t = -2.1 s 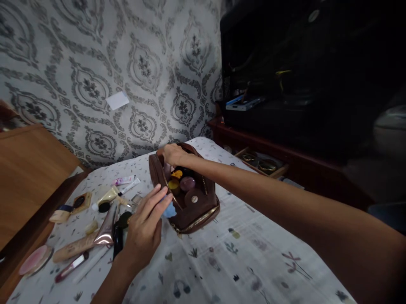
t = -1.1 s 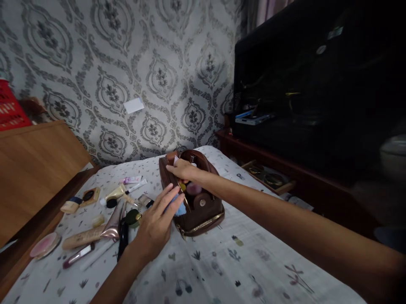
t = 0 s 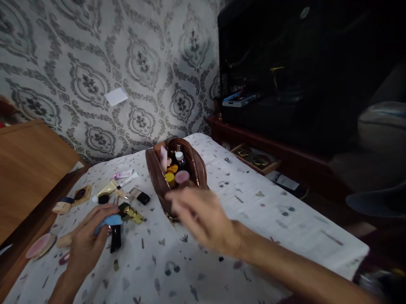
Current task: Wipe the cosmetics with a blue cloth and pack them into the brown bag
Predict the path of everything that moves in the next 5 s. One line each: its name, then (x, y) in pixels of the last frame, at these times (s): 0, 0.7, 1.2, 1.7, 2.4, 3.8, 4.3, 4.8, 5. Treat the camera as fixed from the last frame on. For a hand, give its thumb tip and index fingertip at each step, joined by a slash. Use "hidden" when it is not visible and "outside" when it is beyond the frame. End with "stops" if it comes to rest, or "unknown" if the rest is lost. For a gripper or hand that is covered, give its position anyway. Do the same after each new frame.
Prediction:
blue cloth: (110, 222) (84, 221) (107, 220) (113, 239) (97, 234) (80, 257) (80, 258) (77, 258) (76, 259)
black tube with silver cap: (116, 237) (116, 237) (116, 237) (114, 247) (126, 246) (113, 243) (112, 247) (110, 248) (107, 253)
left hand: (107, 220)/(117, 212) (83, 222)/(87, 211) (102, 228)/(106, 214) (116, 241)/(117, 247) (89, 237)/(99, 224) (83, 246)/(96, 228) (86, 239)/(95, 237) (82, 240)/(93, 236) (81, 240)/(92, 238)
right hand: (176, 204)/(167, 208) (172, 253)/(175, 261) (132, 255)/(128, 258) (121, 241)/(120, 236) (126, 253)/(121, 237) (109, 256)/(114, 249) (108, 258)/(116, 245) (102, 256)/(117, 247) (98, 257)/(115, 252)

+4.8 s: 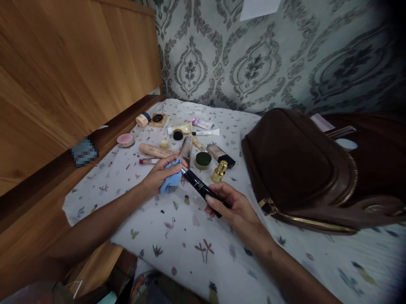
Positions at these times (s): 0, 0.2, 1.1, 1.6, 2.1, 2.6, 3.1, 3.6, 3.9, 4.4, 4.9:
blue cloth: (171, 176) (172, 177) (177, 187) (180, 194) (184, 191) (183, 193) (189, 192) (191, 198) (191, 205) (186, 206) (191, 208)
black tube with silver cap: (202, 190) (203, 194) (205, 203) (201, 224) (204, 218) (203, 228) (197, 223) (195, 224) (199, 216) (203, 215) (199, 219)
left hand: (185, 165)/(184, 166) (185, 165)/(184, 167) (188, 169)/(194, 178) (192, 171)/(198, 186) (197, 177)/(201, 177) (198, 180)/(196, 183) (195, 179)/(205, 173) (200, 196)/(201, 191) (199, 208)/(199, 204) (198, 205)/(197, 203) (199, 212)/(204, 212)
right hand: (204, 195)/(206, 193) (206, 196)/(205, 197) (200, 199)/(199, 208) (194, 211)/(194, 206) (194, 207)/(197, 201) (198, 207)/(195, 211) (204, 197)/(202, 197) (208, 189)/(207, 197) (215, 185)/(215, 194) (219, 184)/(216, 187) (218, 189)/(220, 197)

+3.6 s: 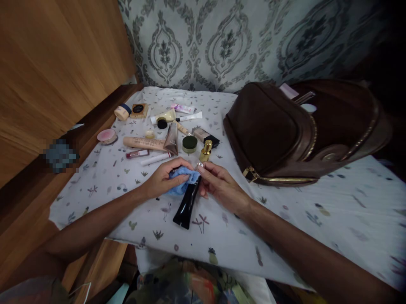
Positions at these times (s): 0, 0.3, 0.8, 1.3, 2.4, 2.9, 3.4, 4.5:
blue cloth: (183, 180) (183, 186) (179, 188) (184, 188) (165, 206) (198, 188) (173, 203) (182, 194)
black tube with silver cap: (188, 201) (192, 194) (195, 192) (191, 195) (196, 195) (194, 194) (192, 193) (200, 189)
left hand: (190, 176)/(191, 172) (191, 186)/(191, 183) (189, 184)/(189, 183) (191, 190)/(196, 189) (170, 207)/(174, 203) (203, 191)/(204, 181) (177, 212)/(179, 197) (185, 202)/(187, 186)
right hand: (196, 167)/(197, 176) (203, 162)/(204, 171) (206, 161)/(204, 165) (206, 165)/(209, 173) (215, 173)/(214, 173) (212, 183)/(208, 177) (210, 178)/(212, 180) (222, 168)/(221, 180)

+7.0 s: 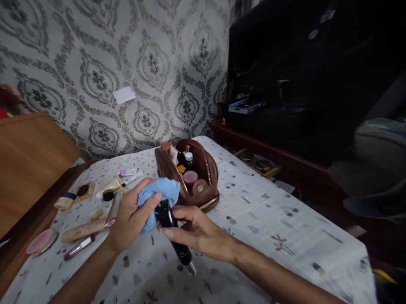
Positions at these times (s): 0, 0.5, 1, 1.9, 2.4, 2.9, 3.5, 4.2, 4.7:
blue cloth: (157, 198) (177, 185) (175, 187) (178, 186) (178, 186) (178, 185) (178, 186) (186, 228) (110, 281)
black tube with silver cap: (176, 238) (234, 173) (180, 148) (172, 166) hidden hidden (172, 162) hidden hidden
left hand: (161, 189)/(160, 193) (163, 187)/(179, 178) (159, 191)/(177, 180) (162, 189)/(178, 180) (162, 190)/(178, 180) (164, 189)/(178, 180) (158, 191)/(177, 180) (186, 274)/(208, 261) (119, 262)/(128, 255)
right hand: (162, 235)/(167, 235) (241, 156)/(234, 158) (178, 145)/(176, 144) (176, 158)/(171, 158) unknown

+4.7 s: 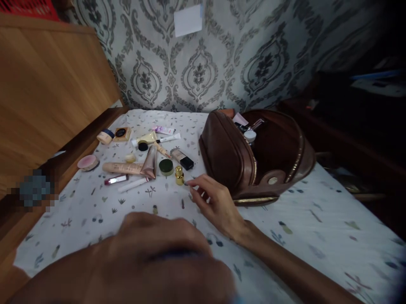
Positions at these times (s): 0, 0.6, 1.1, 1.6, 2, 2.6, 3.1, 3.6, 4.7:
blue cloth: (178, 255) (168, 167) (157, 159) (145, 170) (142, 172) (129, 165) (142, 198) (123, 189) (120, 194)
slim beige tube with silver cap: (163, 151) (163, 151) (163, 151) (162, 153) (161, 155) (139, 151) (155, 174) (164, 183) (165, 183)
large peach foundation tube: (124, 168) (124, 168) (124, 168) (124, 168) (124, 168) (124, 168) (124, 168) (124, 168) (110, 161)
left hand: (186, 235)/(202, 235) (170, 171)/(170, 160) (164, 158)/(164, 161) (158, 154)/(164, 154) (158, 156)/(162, 158) (130, 141)/(132, 144) (152, 173)/(156, 177) (139, 166)/(136, 168) (131, 173)/(136, 174)
right hand: (193, 188)/(186, 188) (188, 183)/(186, 183) (186, 167)/(184, 157) (187, 170)/(182, 158) (190, 169)/(186, 158) (193, 167)/(185, 157) (161, 191)/(157, 175) (160, 192)/(159, 183) (158, 189)/(158, 186)

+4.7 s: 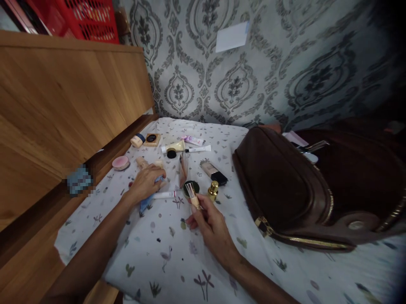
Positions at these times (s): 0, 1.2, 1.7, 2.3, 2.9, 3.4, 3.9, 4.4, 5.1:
blue cloth: (148, 199) (134, 187) (135, 188) (137, 189) (128, 193) (170, 182) (170, 187) (169, 192) (166, 206)
slim beige tube with silver cap: (193, 197) (193, 198) (193, 198) (193, 198) (193, 198) (193, 198) (193, 198) (199, 207) (187, 205)
large peach foundation tube: (143, 165) (153, 172) (155, 162) stops
rose gold metallic tube: (183, 171) (183, 171) (183, 171) (183, 171) (183, 171) (183, 171) (179, 162) (175, 168) (175, 168)
dark pink lip gloss: (144, 185) (144, 185) (144, 185) (143, 189) (148, 182) (143, 177) stops
left hand: (160, 180)/(164, 181) (150, 170)/(156, 165) unknown
right hand: (192, 203)/(189, 199) (192, 203)/(190, 198) (192, 204)/(190, 199) (191, 205)/(190, 199) (190, 204)/(189, 199) (191, 204)/(189, 199) (191, 205)/(189, 199) (193, 201)/(189, 196) (185, 210)/(182, 200)

